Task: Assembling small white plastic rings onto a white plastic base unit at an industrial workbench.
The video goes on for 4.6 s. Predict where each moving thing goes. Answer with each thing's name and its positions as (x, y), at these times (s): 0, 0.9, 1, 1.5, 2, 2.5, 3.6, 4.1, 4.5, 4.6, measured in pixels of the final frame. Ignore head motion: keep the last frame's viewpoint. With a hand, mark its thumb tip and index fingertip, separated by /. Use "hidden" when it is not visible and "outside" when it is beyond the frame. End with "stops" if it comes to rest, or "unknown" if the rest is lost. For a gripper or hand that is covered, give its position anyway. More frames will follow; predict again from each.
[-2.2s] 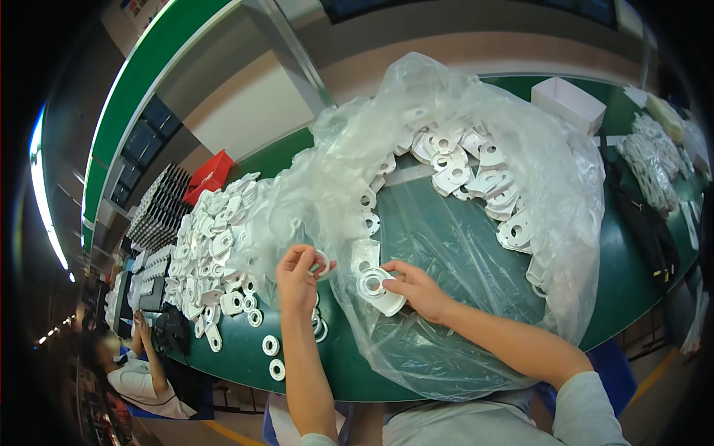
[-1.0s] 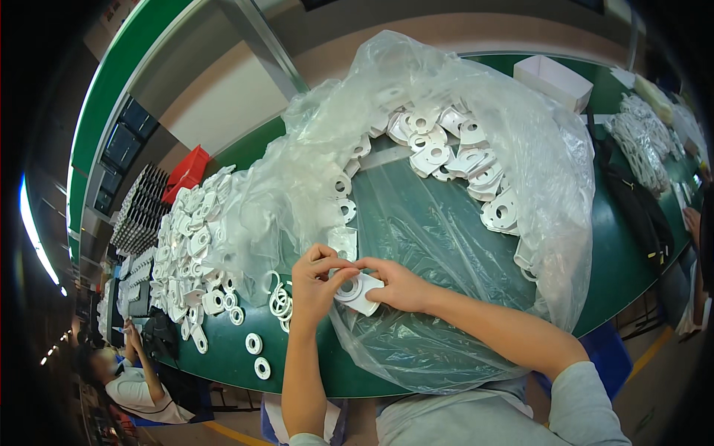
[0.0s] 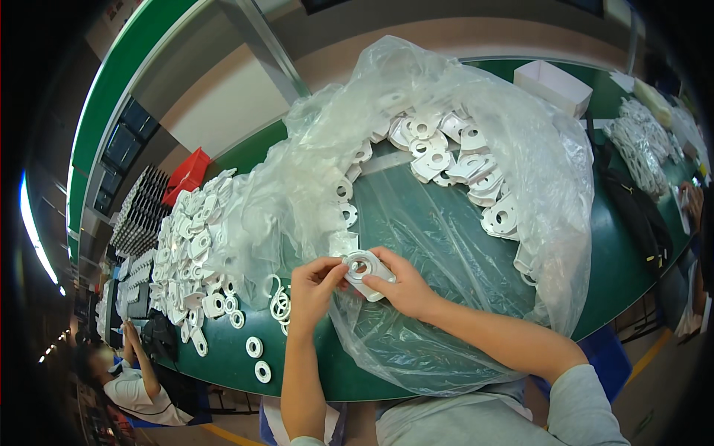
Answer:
thin white split ring: (358, 266) (362, 262) (360, 265) (364, 277) (354, 281) hidden hidden hidden hidden hidden
white plastic base plate: (431, 165) (431, 165) (431, 165) (431, 165) (431, 165) (431, 165) (388, 200) (357, 273) stops
wide white plastic washer: (254, 347) (254, 347) (254, 347) (254, 347) (254, 347) (254, 347) (254, 348) (246, 327) (351, 284) (351, 288)
left hand: (342, 268)/(347, 262) (350, 276)/(350, 255) (350, 277)/(349, 256) (351, 275)/(351, 266) (344, 278)/(339, 265) (173, 266)/(163, 261) (253, 345)/(246, 337) (249, 332)/(246, 328) (343, 278)/(337, 267) (344, 278)/(335, 265)
right hand: (365, 278)/(360, 262) (366, 268)/(362, 269) (365, 270)/(362, 272) (367, 267)/(372, 281) (374, 263)/(368, 275) (369, 271)/(363, 282) (404, 198)/(403, 195) (377, 257)/(371, 261) stops

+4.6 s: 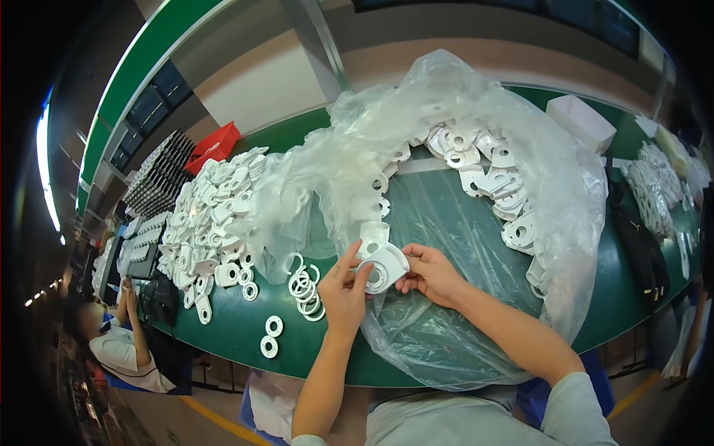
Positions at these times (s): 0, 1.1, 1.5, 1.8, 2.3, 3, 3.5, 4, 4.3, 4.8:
white plastic base plate: (384, 268) (404, 280) (399, 266) (404, 258) (405, 256) (400, 256) (399, 256) (399, 256) (401, 256) (405, 255)
wide white plastic washer: (375, 275) (398, 283) (389, 265) (393, 254) (392, 252) (388, 252) (386, 252) (386, 252) (388, 253) (394, 251)
thin white split ring: hidden (329, 224) (313, 218) (349, 245) (367, 256) (381, 255) (382, 253) (382, 253) (384, 253) (391, 250)
left hand: (369, 265)/(363, 251) (333, 228)/(331, 221) (303, 223)/(303, 216) (351, 235)/(351, 227) (363, 249)/(360, 246) (370, 246)/(367, 251) (369, 245)/(365, 250) (372, 247)/(365, 252) (375, 248)/(366, 253) (367, 243)/(368, 245)
right hand: (403, 256)/(395, 256) (403, 272)/(403, 269) (403, 270)/(400, 256) (403, 264)/(403, 248) (402, 261)/(403, 244) (401, 271)/(392, 244) (399, 273)/(390, 244) (400, 273)/(391, 244) (397, 269)/(392, 243) (402, 259)/(399, 240)

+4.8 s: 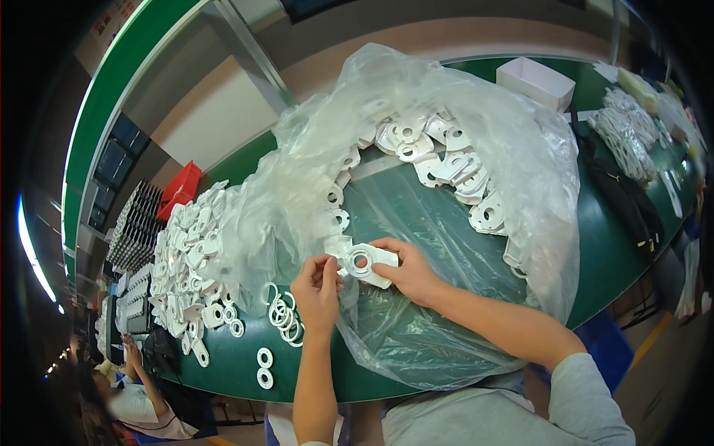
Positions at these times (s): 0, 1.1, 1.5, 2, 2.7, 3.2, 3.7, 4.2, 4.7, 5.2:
white plastic base plate: (370, 265) (373, 273) (372, 284) (369, 280) (202, 253) hidden hidden hidden hidden hidden
wide white plastic washer: (360, 262) (365, 267) (363, 280) (361, 276) hidden hidden hidden hidden hidden hidden
white plastic base plate: (455, 166) (455, 166) (455, 166) (455, 166) (455, 166) (418, 199) (377, 235) (371, 288) (376, 292) (374, 299)
wide white plastic washer: (264, 358) (264, 358) (264, 358) (264, 358) (264, 358) (264, 358) (267, 357) (344, 290) (368, 281) (367, 288)
white plastic base plate: hidden hidden hidden hidden hidden hidden (383, 228) (353, 267) stops
left hand: (331, 260)/(334, 262) (351, 273)/(349, 256) (350, 278)/(352, 264) (356, 281)/(352, 265) (228, 279)/(213, 264) (415, 324)/(414, 286) (278, 363)/(265, 355) (342, 306)/(340, 293) (370, 302)/(370, 287) (345, 284)/(349, 285)
right hand: (371, 268)/(365, 249) (369, 264)/(364, 269) (366, 271)/(365, 278) (374, 256)/(369, 271) (369, 264)/(366, 273) (443, 180)/(447, 168) (413, 241)/(386, 238) (403, 281)/(374, 291) (389, 293)/(378, 301) (391, 299)/(378, 308)

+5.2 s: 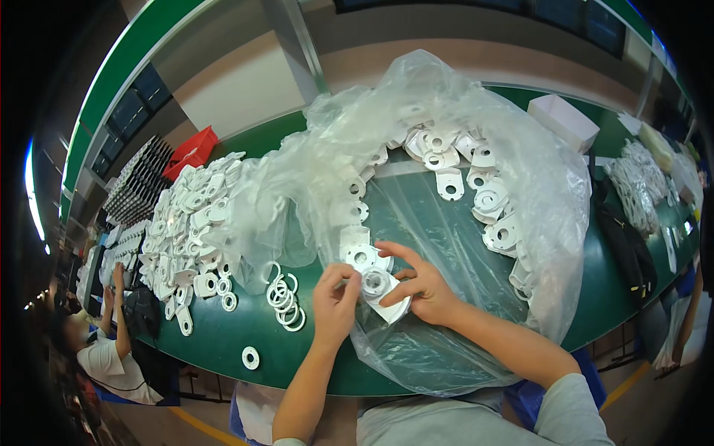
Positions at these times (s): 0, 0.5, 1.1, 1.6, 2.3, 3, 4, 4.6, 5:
white plastic base plate: (386, 294) (382, 288) (393, 289) (391, 290) (393, 288) (395, 275) (399, 271) (401, 265) (405, 259)
wide white plastic washer: (375, 283) (371, 278) (385, 283) (383, 283) (385, 281) (388, 265) (392, 258) (396, 256) (402, 249)
thin white split ring: (271, 272) (271, 272) (271, 272) (271, 272) (270, 268) (367, 241) (403, 258) (405, 256) (406, 247)
left hand: (354, 276)/(357, 278) (360, 279)/(355, 263) (276, 301)/(276, 293) (261, 294)/(257, 285) (264, 267)/(265, 262) (347, 252)/(348, 242) (384, 282)/(396, 270) (390, 289)/(399, 272) (391, 285)/(407, 267)
right hand: (396, 298)/(384, 305) (398, 281)/(384, 253) (391, 279)/(378, 281) (389, 280)/(377, 280) (389, 277)/(376, 279) (398, 254)/(381, 260) (402, 245)/(385, 256) (401, 249)/(387, 255) (403, 251)/(392, 246)

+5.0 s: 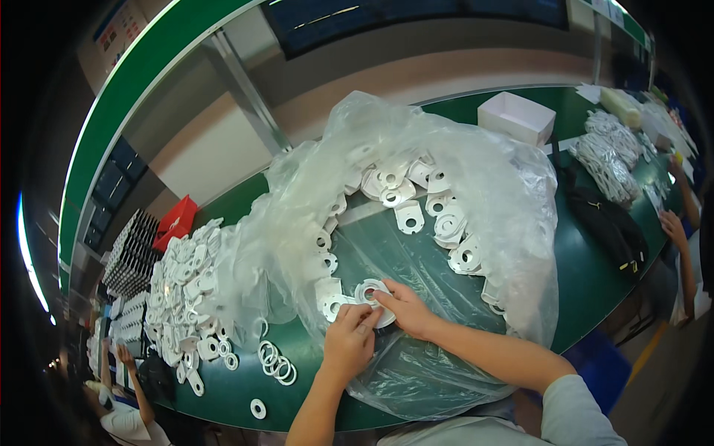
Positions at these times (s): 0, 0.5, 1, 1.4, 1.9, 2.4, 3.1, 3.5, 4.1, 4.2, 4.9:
white plastic base plate: (376, 302) (375, 314) (376, 316) (378, 316) (372, 324) (376, 320) (167, 309) hidden hidden hidden hidden
wide white plastic washer: (370, 293) (369, 306) (370, 308) (371, 308) (367, 315) (369, 316) hidden hidden hidden hidden hidden
thin white split ring: (366, 295) (363, 306) (364, 306) (366, 306) (363, 313) (365, 315) hidden hidden hidden hidden hidden
white plastic base plate: (339, 308) (339, 308) (339, 308) (339, 308) (339, 308) (339, 308) (339, 308) (340, 311) (346, 316) (348, 313) (353, 313)
wide white plastic washer: (258, 408) (258, 408) (258, 408) (258, 408) (258, 408) (258, 408) (258, 408) (258, 408) (254, 402) (253, 390) (345, 306)
wide white plastic washer: hidden hidden hidden hidden hidden hidden hidden hidden hidden (263, 393) (294, 374)
left hand: (369, 327)/(378, 309) (357, 312)/(358, 303) (357, 312)/(358, 305) (356, 313)/(358, 306) (359, 315)/(359, 305) (370, 318)/(364, 302) (187, 317)/(178, 307) (362, 381)/(356, 362) (253, 405)/(248, 401) (251, 389)/(248, 385) (348, 313)/(337, 294)
right hand: (374, 294)/(365, 290) (373, 303)/(363, 307) (373, 304)/(367, 311) (373, 304)/(367, 312) (370, 311)/(367, 322) (375, 296)/(370, 308) (373, 306)/(371, 319) (351, 317)/(351, 297) (354, 302)/(341, 303) (353, 311)/(340, 304) (354, 307)/(347, 309)

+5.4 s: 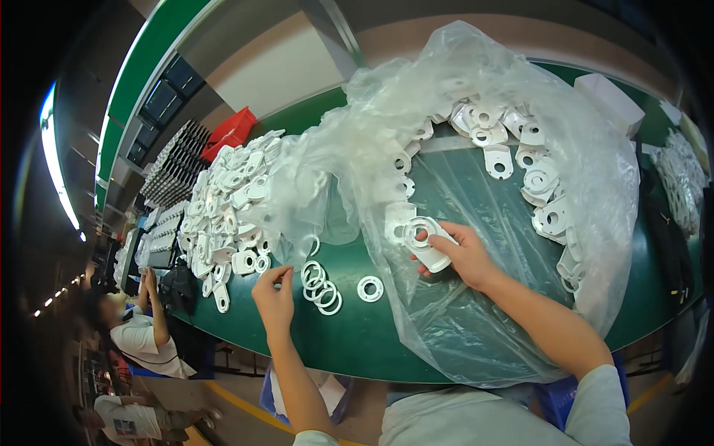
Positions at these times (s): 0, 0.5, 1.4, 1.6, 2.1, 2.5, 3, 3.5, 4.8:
thin white split ring: (312, 273) (309, 268) (382, 220) (408, 228) (415, 232) stops
left hand: (291, 271)/(290, 266) (299, 265)/(295, 263) (382, 237)/(375, 224) (397, 246)/(398, 235) (404, 257)/(424, 244) (413, 267)/(425, 243) (412, 262)/(428, 247) (411, 254)/(422, 241) (403, 257)/(431, 242)
right hand: (432, 238)/(419, 237) (429, 237)/(416, 238) (433, 223)/(414, 236) stops

